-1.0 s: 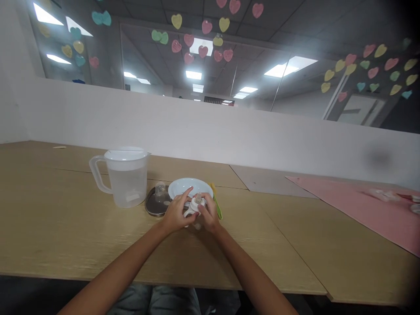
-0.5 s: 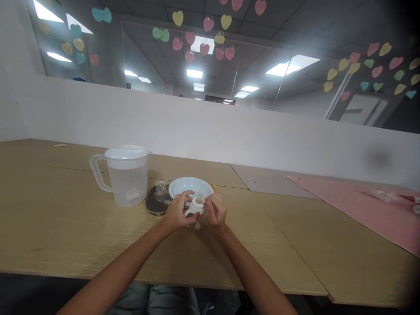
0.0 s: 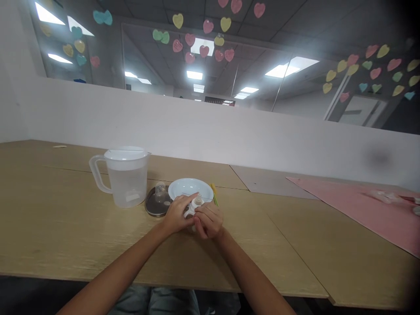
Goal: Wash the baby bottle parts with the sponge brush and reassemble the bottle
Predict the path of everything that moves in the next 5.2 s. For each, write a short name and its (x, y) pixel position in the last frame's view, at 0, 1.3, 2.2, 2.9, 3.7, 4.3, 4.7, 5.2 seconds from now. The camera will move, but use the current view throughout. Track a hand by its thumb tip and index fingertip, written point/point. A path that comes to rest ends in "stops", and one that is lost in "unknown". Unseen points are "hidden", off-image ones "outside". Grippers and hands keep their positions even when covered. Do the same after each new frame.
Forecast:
clear dome bottle cap: (161, 192) (161, 192) (161, 192) (161, 192) (159, 191) (194, 198) stops
left hand: (197, 216)/(198, 194) (195, 216)/(193, 196) (195, 217)/(193, 198) (175, 190)/(177, 182) (164, 191)/(162, 185) (194, 206)/(194, 192) (192, 205)/(191, 187) (190, 205)/(192, 189)
right hand: (196, 218)/(193, 221) (191, 205)/(195, 195) (192, 205)/(196, 190) (193, 203)/(196, 193) (193, 203)/(198, 192) (197, 208)/(203, 191) stops

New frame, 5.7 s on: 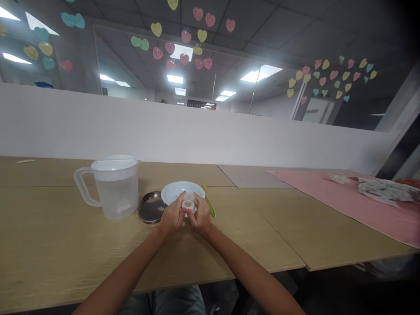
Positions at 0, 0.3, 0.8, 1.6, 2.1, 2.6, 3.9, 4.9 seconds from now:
clear dome bottle cap: (189, 199) (189, 200) (188, 203) (188, 203) (187, 204) (207, 187) (181, 196) (181, 196)
left hand: (185, 207)/(185, 192) (185, 208)/(184, 192) (190, 221)/(187, 198) (190, 219)/(188, 203) (190, 219)/(188, 202) (193, 220)/(188, 202) (194, 219)/(189, 204) (194, 218)/(192, 207)
right hand: (189, 209)/(194, 192) (188, 209)/(193, 192) (186, 210)/(191, 193) (188, 206)/(190, 207) (187, 205)/(189, 204) (203, 193)/(205, 186) (200, 197)/(194, 192) (185, 213)/(187, 205)

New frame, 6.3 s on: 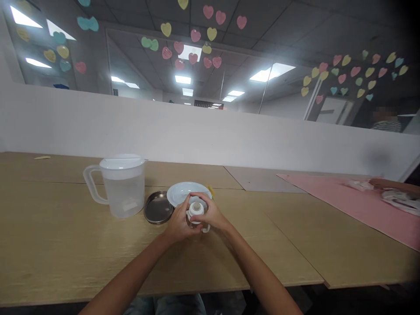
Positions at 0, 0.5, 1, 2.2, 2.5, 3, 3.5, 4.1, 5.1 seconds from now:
white bottle collar with nipple: (197, 209) (201, 206) (197, 208) (212, 186) (207, 193) (202, 197) (213, 192) (214, 198) (217, 198)
left hand: (200, 225)/(191, 192) (201, 225)/(192, 193) (201, 225)/(195, 195) (202, 224)/(196, 196) (202, 224)/(197, 197) stops
right hand: (193, 218)/(193, 194) (205, 202)/(201, 188) (201, 211)/(197, 199) (216, 189)/(219, 184) (206, 194)/(210, 188) (201, 198)/(204, 192) (210, 192)/(213, 187) (213, 193)/(212, 190) (213, 192)/(211, 194)

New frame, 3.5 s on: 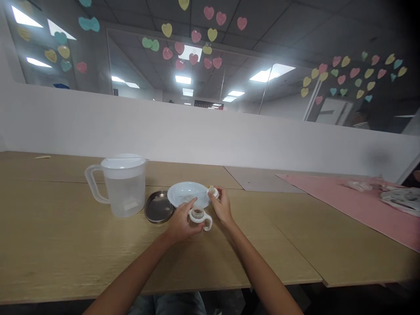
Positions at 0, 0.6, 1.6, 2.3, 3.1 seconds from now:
white bottle collar with nipple: (213, 192) (214, 198) (217, 198) (216, 198) (209, 200)
right hand: (210, 192)/(214, 187) (214, 194)/(212, 190) (213, 192)/(211, 194) (210, 192)/(208, 190) (202, 200)/(204, 196)

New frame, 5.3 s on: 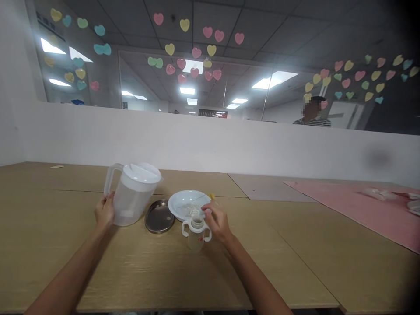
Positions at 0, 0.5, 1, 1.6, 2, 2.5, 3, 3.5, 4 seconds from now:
translucent lidded water pitcher: hidden (153, 191) (157, 190) (151, 187) (127, 189) (121, 194) (126, 194) stops
yellow sponge brush with green handle: (213, 199) (213, 199) (213, 199) (213, 199) (213, 199) (213, 199) (215, 206) (222, 191) (214, 191)
right hand: (206, 211)/(202, 212) (194, 222)/(192, 217) (205, 214)/(199, 207) (208, 208)/(203, 207) (210, 205)/(206, 206) (219, 200)/(215, 201) (216, 217)/(217, 217) (223, 203)/(222, 200) (217, 202)/(216, 202)

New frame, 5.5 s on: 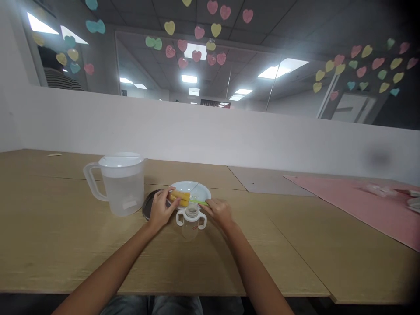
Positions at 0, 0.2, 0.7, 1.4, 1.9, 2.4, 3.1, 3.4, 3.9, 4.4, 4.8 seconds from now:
white bottle collar with nipple: (192, 202) (192, 202) (192, 202) (192, 202) (192, 202) (192, 202) (187, 194) (183, 187) (181, 185) (176, 188) (172, 193)
clear dome bottle cap: (173, 197) (172, 197) (171, 195) (160, 191) (160, 195) (160, 197) hidden hidden hidden hidden hidden
yellow sponge brush with green handle: (190, 200) (190, 201) (191, 199) (201, 187) (199, 189) (199, 190) (201, 187) (201, 186) (203, 185) (199, 189) (199, 188)
left hand: (178, 198)/(175, 190) (177, 197)/(174, 192) (178, 197)/(174, 190) (162, 191)/(158, 178) (161, 196)/(160, 183) (161, 195)/(161, 182) (184, 185)/(189, 190) (182, 185)/(190, 180) (179, 188)/(181, 186) (174, 192)/(177, 191) (173, 193)/(175, 194)
right hand: (200, 204)/(206, 207) (200, 204)/(207, 208) (202, 203)/(209, 207) (210, 195)/(213, 202) (208, 196)/(213, 202) (208, 196)/(212, 201) (210, 195)/(214, 202) (210, 195)/(213, 202) stops

